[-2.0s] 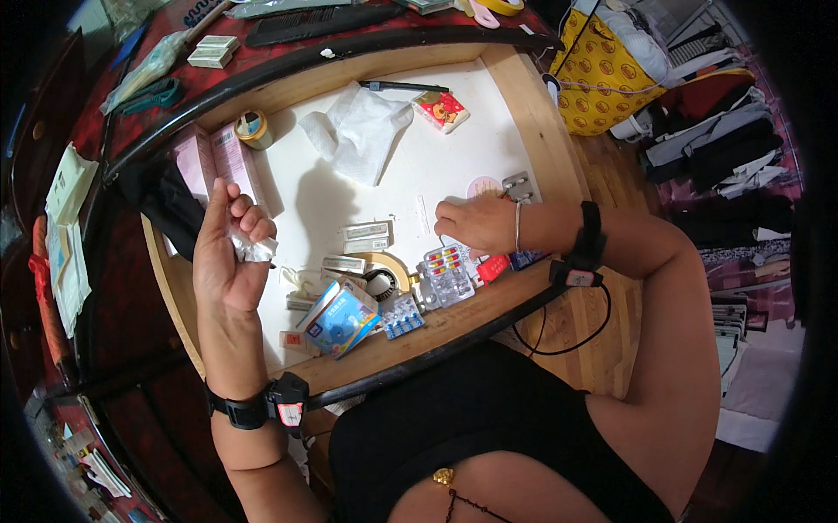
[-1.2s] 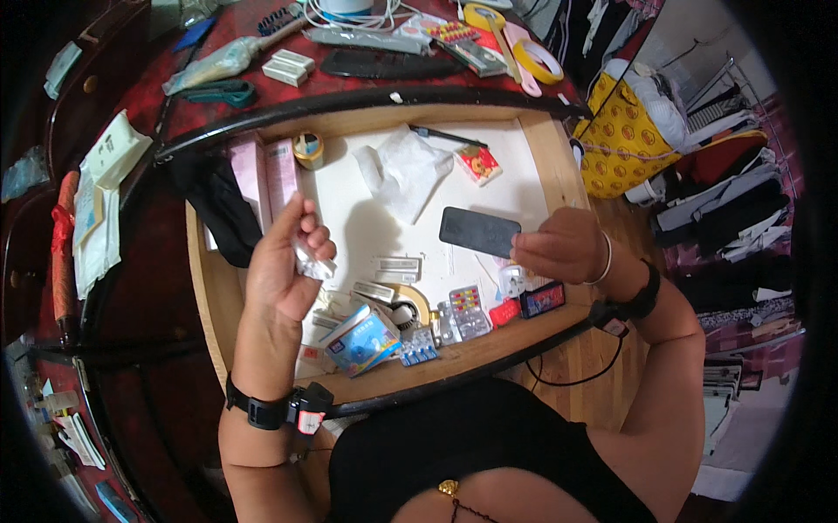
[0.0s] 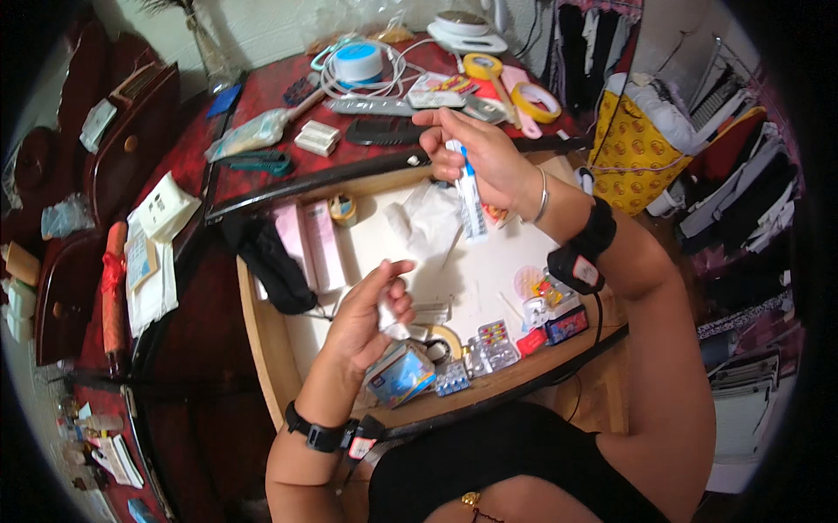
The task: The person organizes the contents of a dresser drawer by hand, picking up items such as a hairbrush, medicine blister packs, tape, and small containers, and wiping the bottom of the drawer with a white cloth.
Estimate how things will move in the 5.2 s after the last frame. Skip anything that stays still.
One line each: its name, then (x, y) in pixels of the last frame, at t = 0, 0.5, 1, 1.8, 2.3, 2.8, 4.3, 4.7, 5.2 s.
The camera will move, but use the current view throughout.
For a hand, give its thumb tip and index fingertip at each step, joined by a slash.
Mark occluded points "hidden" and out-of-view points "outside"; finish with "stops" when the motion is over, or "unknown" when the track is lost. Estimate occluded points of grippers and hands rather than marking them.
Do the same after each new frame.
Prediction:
crumpled white tissue: (390, 318) (385, 306) (380, 330) (374, 327) (377, 325) (374, 325) (299, 261) (290, 362) (296, 376)
slim blue and white packet: (467, 190) (426, 246) (504, 103) (505, 106) (505, 106) (505, 106) (505, 106) (505, 106) hidden
dark blue and red box: (566, 324) (566, 324) (566, 324) (555, 330) (568, 278) (577, 163) (488, 87) stops
left hand: (383, 263)/(408, 268) (408, 288)/(413, 282) (389, 276)/(401, 275) (379, 274)/(389, 270) (381, 270)/(390, 268) (380, 276)/(390, 274) (299, 263)/(310, 255) (286, 355)/(293, 335) (289, 371)/(290, 346)
right hand: (446, 108)/(419, 122) (426, 217)/(426, 216) (520, 110)/(517, 102) (577, 334)/(567, 322) (591, 303)/(575, 276) (594, 160)/(567, 157) (491, 242)/(474, 235) (394, 324)/(383, 325) (391, 324)/(386, 321)

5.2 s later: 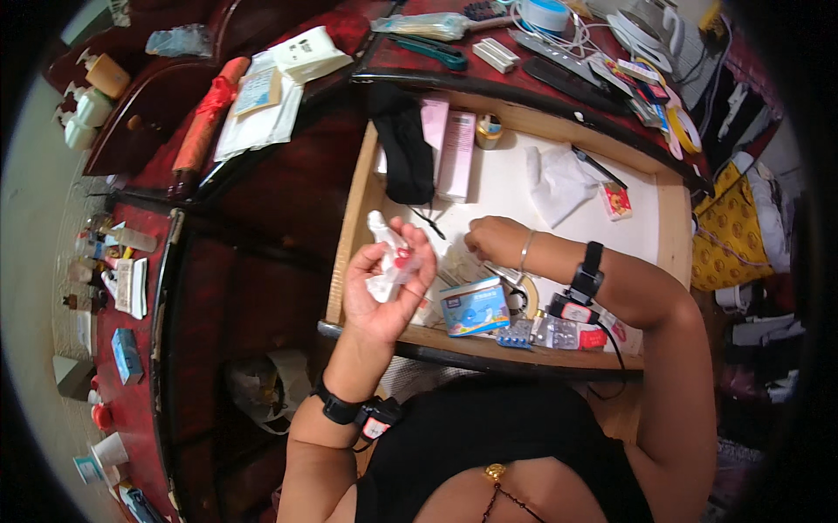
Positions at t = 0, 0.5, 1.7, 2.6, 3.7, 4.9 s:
crumpled white tissue: (386, 255) (387, 262) (357, 279) (392, 280) (457, 357) hidden
small clear bag with red item: (403, 260) (407, 270) (384, 311) (409, 317) hidden hidden
white ribbon bow: (457, 264) (457, 264) (466, 249) hidden (494, 352) (240, 415)
thin red string with tag: hidden hidden hidden (525, 215) (460, 237) hidden
left hand: (383, 246)/(394, 223) (383, 247)/(399, 236) (344, 245)/(358, 265) (387, 244)/(403, 246) (494, 297)/(508, 316) (239, 415)/(237, 409)
right hand: (481, 256)/(477, 251) (485, 238)/(476, 230) (492, 239)/(481, 229) (550, 215)/(554, 203) (468, 231)/(468, 225) (594, 72)/(584, 63)

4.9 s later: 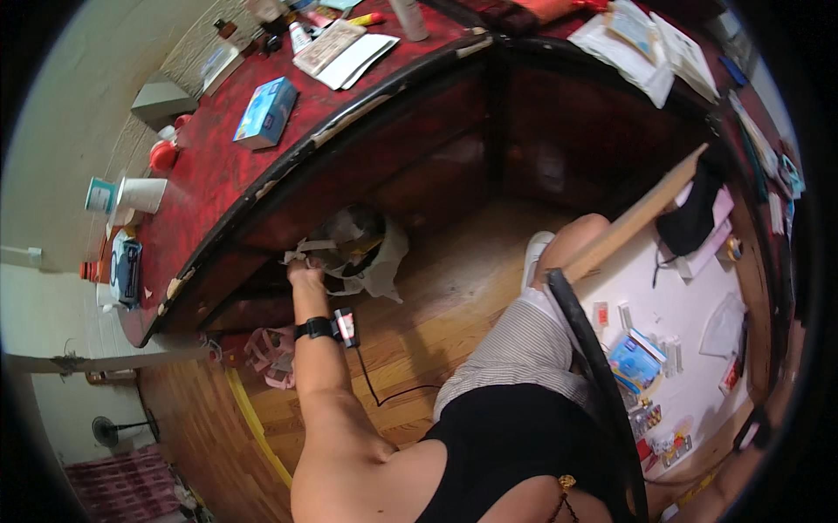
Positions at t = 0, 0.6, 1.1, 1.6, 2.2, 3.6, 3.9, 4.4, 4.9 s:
white ribbon bow: (309, 251) (324, 243) (324, 243) hidden hidden hidden hidden hidden hidden
light blue cardboard box: (636, 360) (636, 360) (636, 360) (636, 360) (634, 358) (744, 228) (769, 198) (776, 226) hidden
left hand: (306, 250)/(307, 243) (299, 246)/(309, 237) (300, 244)/(310, 239) (339, 242)/(343, 240) (622, 363)/(648, 330) (755, 232)/(748, 219) (774, 194)/(765, 182) unknown

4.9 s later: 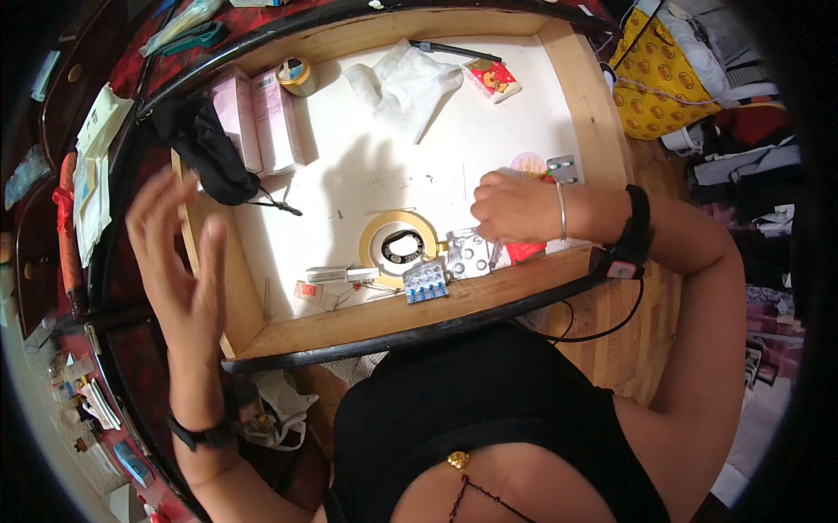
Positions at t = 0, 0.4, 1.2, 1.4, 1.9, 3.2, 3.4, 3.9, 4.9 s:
silver blister pack of white tablets: (467, 255) (466, 259) (373, 267) (361, 270) (340, 271) (258, 254) (272, 248) (260, 251) (240, 256)
blister pack of red and yellow capsules: (496, 246) (482, 243) (431, 235) (417, 228) (378, 239) (255, 283) (263, 275) (319, 279) (241, 286)
blister pack of blue pills: (424, 282) (424, 282) (424, 282) (424, 282) (424, 282) (445, 287) (410, 237) (283, 250) (213, 289)
cream masking tape roll: (399, 246) (399, 246) (399, 246) (399, 246) (399, 246) (399, 246) (399, 246) (399, 246) (419, 243)
left hand: (220, 240)/(201, 207) (264, 302)/(259, 289) (371, 301)/(375, 281) (347, 285)/(367, 293) (353, 283)/(355, 269) (243, 287)/(248, 260) (251, 280)/(255, 255) (296, 264)/(310, 243) (223, 300)/(226, 274)
right hand: (508, 240)/(501, 236) (491, 252)/(485, 242) (428, 254)/(421, 221) (410, 242)/(395, 210) (372, 252)/(365, 225) (433, 278)/(418, 275) (410, 249)/(411, 245) (305, 254)/(315, 244) (429, 241)/(415, 218)

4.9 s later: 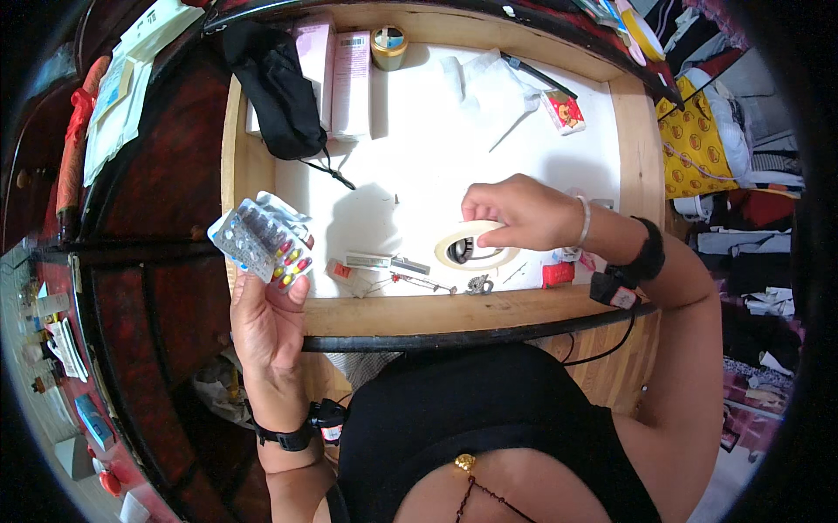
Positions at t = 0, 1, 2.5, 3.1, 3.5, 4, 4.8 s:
silver blister pack of white tablets: (284, 214) (270, 215) (268, 216) (264, 215) (281, 213) (279, 217) outside
blister pack of red and yellow capsules: (278, 248) (271, 248) (270, 245) (267, 242) (281, 242) (279, 246) outside
blister pack of blue pills: (244, 245) (238, 246) (235, 243) (235, 238) (246, 236) (244, 240) outside
cream masking tape roll: (475, 246) (508, 102) (508, 102) (508, 102) (497, 101) (507, 118) outside
red pocket tissue pack: (563, 111) (563, 111) (579, 104) (394, 110) (405, 112) stops
left hand: (254, 260)/(261, 231) (245, 260)/(247, 227) (246, 255)/(250, 220) (242, 255)/(243, 222) (252, 254)/(250, 216) (251, 253)/(256, 222) (215, 1)/(217, 2)
right hand: (486, 246)/(477, 221) (462, 280)/(459, 275) (572, 106)/(582, 84) (387, 129)/(388, 104) (502, 109)/(499, 82) (529, 111)/(530, 91) outside

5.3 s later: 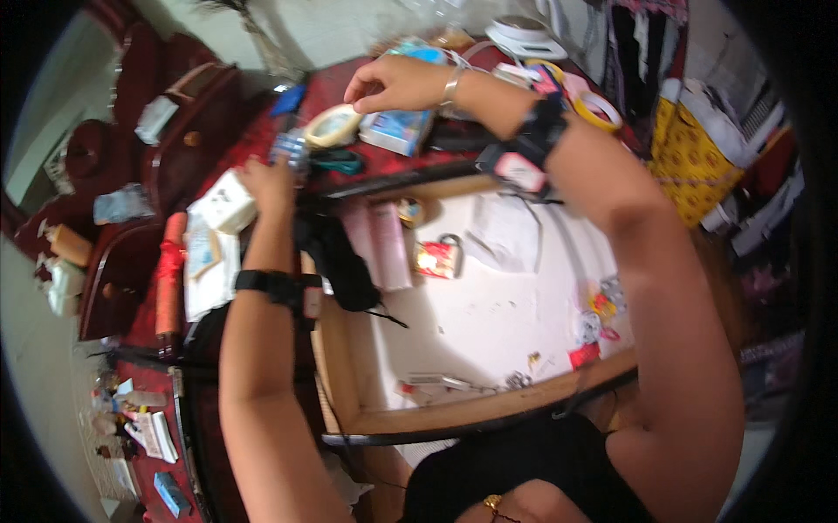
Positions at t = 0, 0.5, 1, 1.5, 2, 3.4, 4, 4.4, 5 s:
blister pack of blue pills: (289, 149) (316, 162) stops
black pen: (535, 199) (535, 199) (545, 204) (503, 228) (471, 261) (431, 259) (419, 252) (418, 258) (405, 251)
white wiping cloth: (503, 233) (512, 251) (579, 196) (574, 190) (522, 231) (556, 194) (572, 194) (598, 246) (532, 291)
left hand: (288, 153)/(260, 157) (344, 169)/(339, 150) (509, 211)/(517, 194) (454, 235)/(464, 219) (422, 282)/(426, 268) (399, 291)/(398, 275) (393, 289)/(391, 275) (391, 292)/(388, 278) (384, 292)/(382, 277)
right hand: (371, 114)/(365, 107) (524, 258)/(518, 254) (580, 200)/(574, 189) (561, 200)/(558, 196) (525, 244)/(505, 239) (538, 217)/(531, 191) (581, 217)/(566, 191) (596, 267)/(592, 235) (538, 296)/(512, 287)

